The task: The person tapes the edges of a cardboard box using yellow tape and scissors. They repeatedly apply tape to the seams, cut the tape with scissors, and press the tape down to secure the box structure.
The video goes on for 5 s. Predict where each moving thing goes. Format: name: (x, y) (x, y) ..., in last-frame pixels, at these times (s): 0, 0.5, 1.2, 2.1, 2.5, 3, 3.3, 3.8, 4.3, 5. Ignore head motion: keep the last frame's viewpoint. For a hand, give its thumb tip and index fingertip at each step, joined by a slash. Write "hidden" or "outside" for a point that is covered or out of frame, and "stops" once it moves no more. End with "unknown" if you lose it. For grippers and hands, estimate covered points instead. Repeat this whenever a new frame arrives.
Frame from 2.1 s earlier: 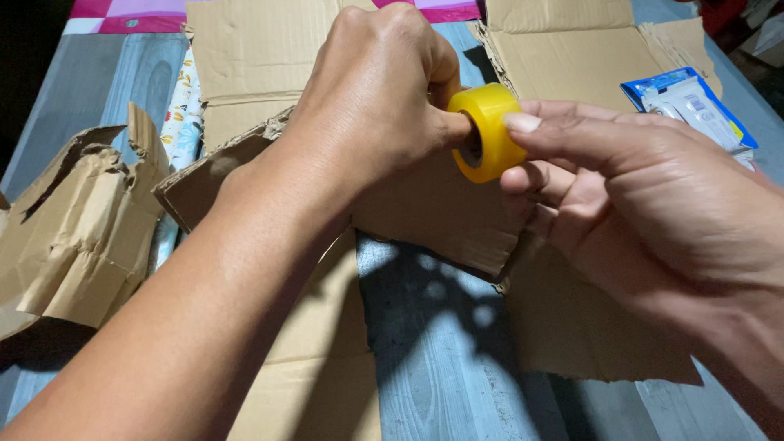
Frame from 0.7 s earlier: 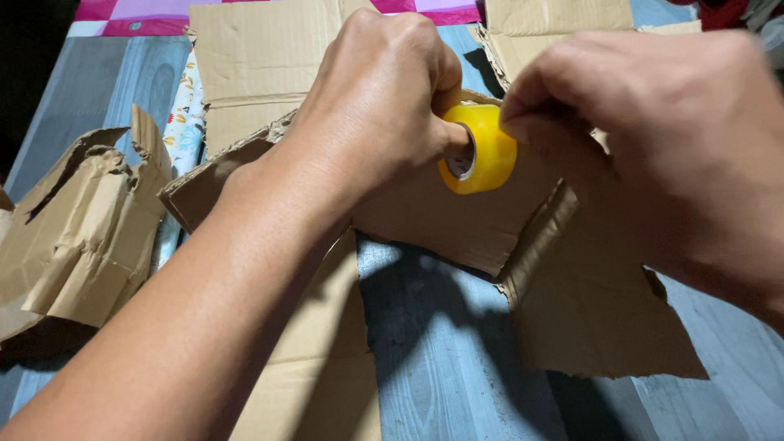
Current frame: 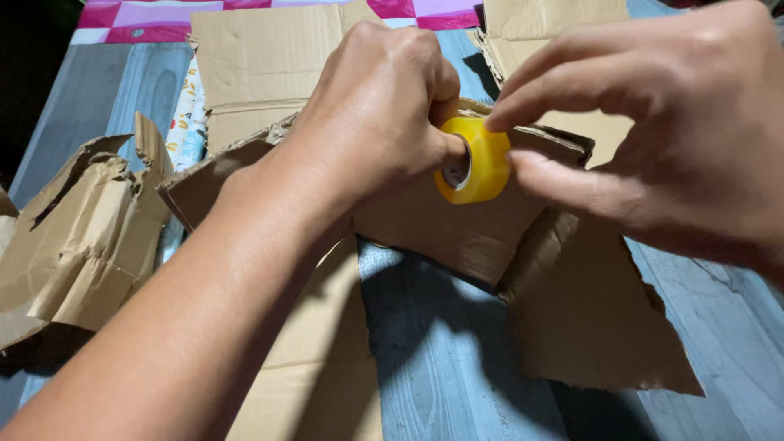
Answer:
yellow tape roll: (473, 159) (473, 164) (476, 175) (471, 177) (490, 178) (520, 191) (526, 195) (486, 186) (490, 177) (482, 171)
folded three-panel cardboard: (447, 202) (445, 204) (453, 203) (443, 205) (438, 205) (441, 188) (442, 187) (436, 189) stops
left hand: (449, 144)/(445, 106) (442, 152)/(445, 105) (459, 167)/(444, 115) (461, 167)/(445, 114) (459, 155)/(451, 88) (428, 113)/(442, 101) (434, 134)/(444, 110) (450, 131)/(462, 80) (486, 142)/(480, 97) (470, 140)/(484, 98)
right hand: (511, 142)/(502, 110) (525, 164)/(526, 131) (609, 20)/(595, 30) (519, 146)/(520, 182) (543, 174)/(551, 166) (564, 175)/(569, 164) (569, 176)/(570, 161) (522, 158)/(520, 139) (534, 139)/(534, 129) (528, 135)/(537, 125)

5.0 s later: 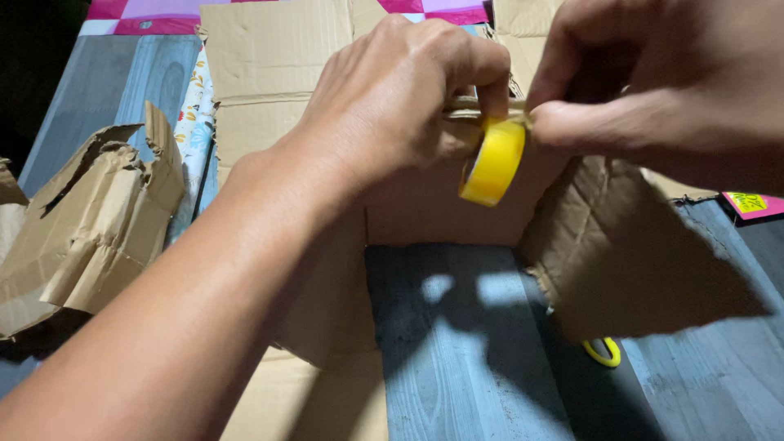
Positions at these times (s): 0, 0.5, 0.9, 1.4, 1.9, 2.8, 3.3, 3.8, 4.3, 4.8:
yellow tape roll: (492, 162) (490, 167) (497, 165) (496, 168) (504, 171) (536, 183) (463, 172) (477, 154) stops
folded three-panel cardboard: (447, 184) (451, 185) (453, 182) (450, 184) (447, 178) (463, 181) (465, 178) (468, 178) (465, 182) (463, 183)
left hand: (481, 131)/(496, 87) (473, 129)/(501, 84) (489, 127)/(498, 89) (478, 135)/(495, 99) (419, 130)/(415, 104) (419, 114)/(462, 95) (463, 110)/(478, 82) (437, 104)/(442, 63) (444, 120)/(432, 67) (445, 121)/(441, 72)
right hand: (539, 125)/(548, 116) (595, 55)/(587, 24) (516, 103)/(515, 115) (536, 131)/(534, 116) (547, 145)/(547, 125) (569, 159)/(565, 151) (485, 117)/(482, 106) (496, 83)/(498, 76) (491, 100)/(501, 101) (484, 96)/(497, 106)

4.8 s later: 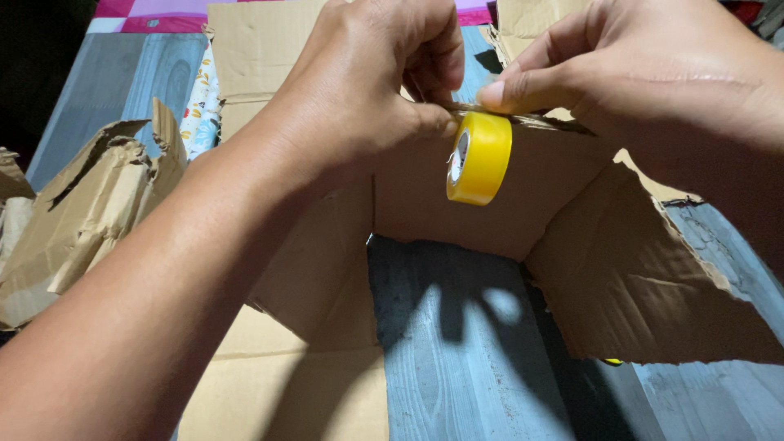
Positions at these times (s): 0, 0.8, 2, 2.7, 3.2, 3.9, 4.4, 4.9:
yellow tape roll: (479, 158) (482, 166) (481, 168) (481, 168) (481, 168) (502, 155) (483, 203) (485, 203)
left hand: (448, 123)/(446, 76) (439, 126)/(456, 104) (436, 110)/(448, 93) (438, 129)/(450, 102) (449, 127)/(480, 95) (470, 123)/(480, 98) (461, 126)/(483, 100) (495, 129)/(494, 101)
right hand: (488, 100)/(499, 110) (490, 112)/(514, 118) (472, 100)/(484, 62) (506, 68)/(473, 106) (529, 68)/(508, 66) (490, 158)/(500, 181) (484, 188)/(476, 227) (481, 184)/(470, 219)

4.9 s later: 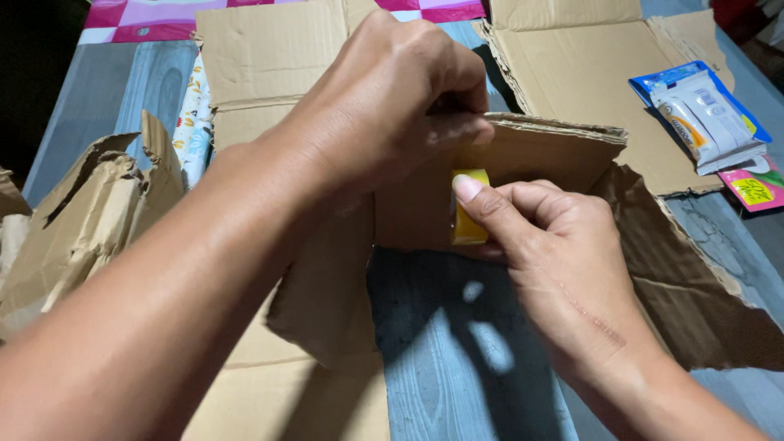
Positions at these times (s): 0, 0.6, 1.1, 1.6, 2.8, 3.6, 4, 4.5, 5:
folded three-panel cardboard: (466, 181) (467, 179) (473, 178) (479, 182) (498, 184) (490, 183) (482, 169) (485, 162) (478, 175)
yellow-handled scissors: hidden hidden hidden hidden hidden (652, 140) (484, 237) (444, 233) (484, 218)
left hand: (478, 129)/(475, 100) (469, 145)/(460, 116) (437, 138)/(454, 117) (486, 190)/(387, 179) (475, 168)/(416, 137) (467, 107)/(411, 154) (456, 51)/(407, 125) (423, 54)/(401, 120) outside/(445, 31)
right hand: (467, 186)/(459, 221) (462, 183)/(456, 225) (471, 183)/(468, 209) (729, 164)/(718, 128) (626, 174)/(635, 157) (646, 66)/(645, 72) (473, 164)/(464, 180) (431, 237)/(455, 244) (465, 230)/(496, 209)

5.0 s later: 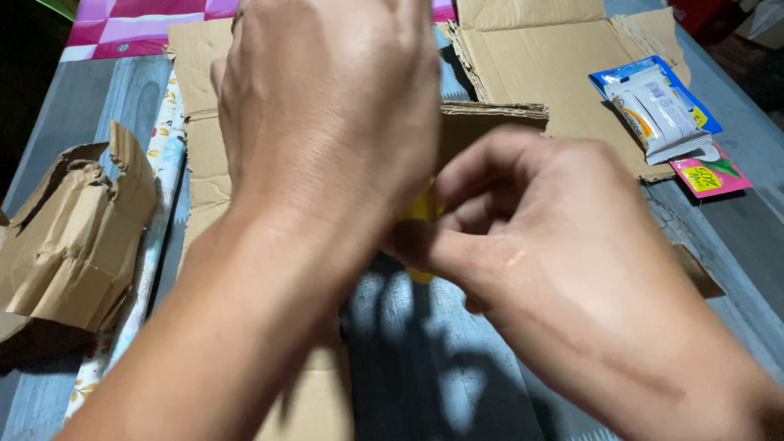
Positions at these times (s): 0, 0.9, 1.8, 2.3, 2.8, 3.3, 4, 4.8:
yellow tape roll: (414, 195) (414, 195) (406, 197) (401, 195) (411, 200) (406, 228) (419, 204) (373, 240)
yellow-handled scissors: (421, 214) (586, 200) (547, 169) (535, 149) (559, 140) (615, 142) (636, 67) (440, 324)
left hand: outside/(379, 34) (451, 199)/(377, 196) (424, 218)/(380, 222) (414, 220)/(370, 220) (419, 222)/(376, 211) (402, 259)/(379, 247) (433, 237)/(400, 231) (404, 258)/(360, 248)
right hand: (401, 226)/(437, 206) (661, 268)/(629, 205) (612, 203)/(593, 166) (594, 170)/(563, 141) (646, 186)/(600, 146) (669, 206)/(629, 161) (588, 224)/(602, 181) (476, 369)/(481, 351)

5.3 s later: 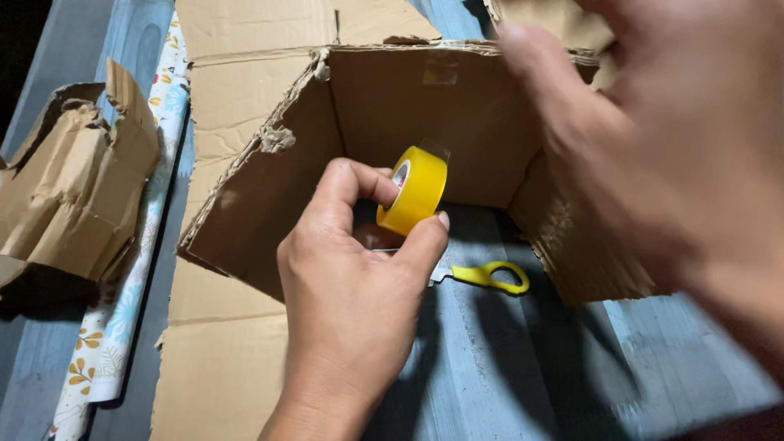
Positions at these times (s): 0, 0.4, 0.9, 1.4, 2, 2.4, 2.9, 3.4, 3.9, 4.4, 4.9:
yellow tape roll: (413, 190) (413, 196) (421, 183) (455, 169) (483, 181) (497, 163) (496, 146) (491, 156) (487, 157) (478, 159) (477, 160)
left hand: (437, 219)/(396, 212) (440, 219)/(395, 213) (447, 207)/(407, 204) (479, 202)/(443, 186) (523, 205)/(481, 205) (522, 171)/(494, 204) (532, 143)/(508, 184) (525, 152)/(499, 176) (515, 152)/(492, 179) (502, 153)/(482, 182) (498, 152)/(478, 180)
right hand: (501, 32)/(514, 22) (447, 72)/(464, 33) (475, 62)/(508, 2) (509, 133)/(514, 130) (541, 76)/(546, 80) (546, 2)/(543, 47) outside/(522, 16) (508, 43)/(510, 65) (504, 61)/(493, 80) (511, 65)/(516, 57) (509, 90)/(522, 61)

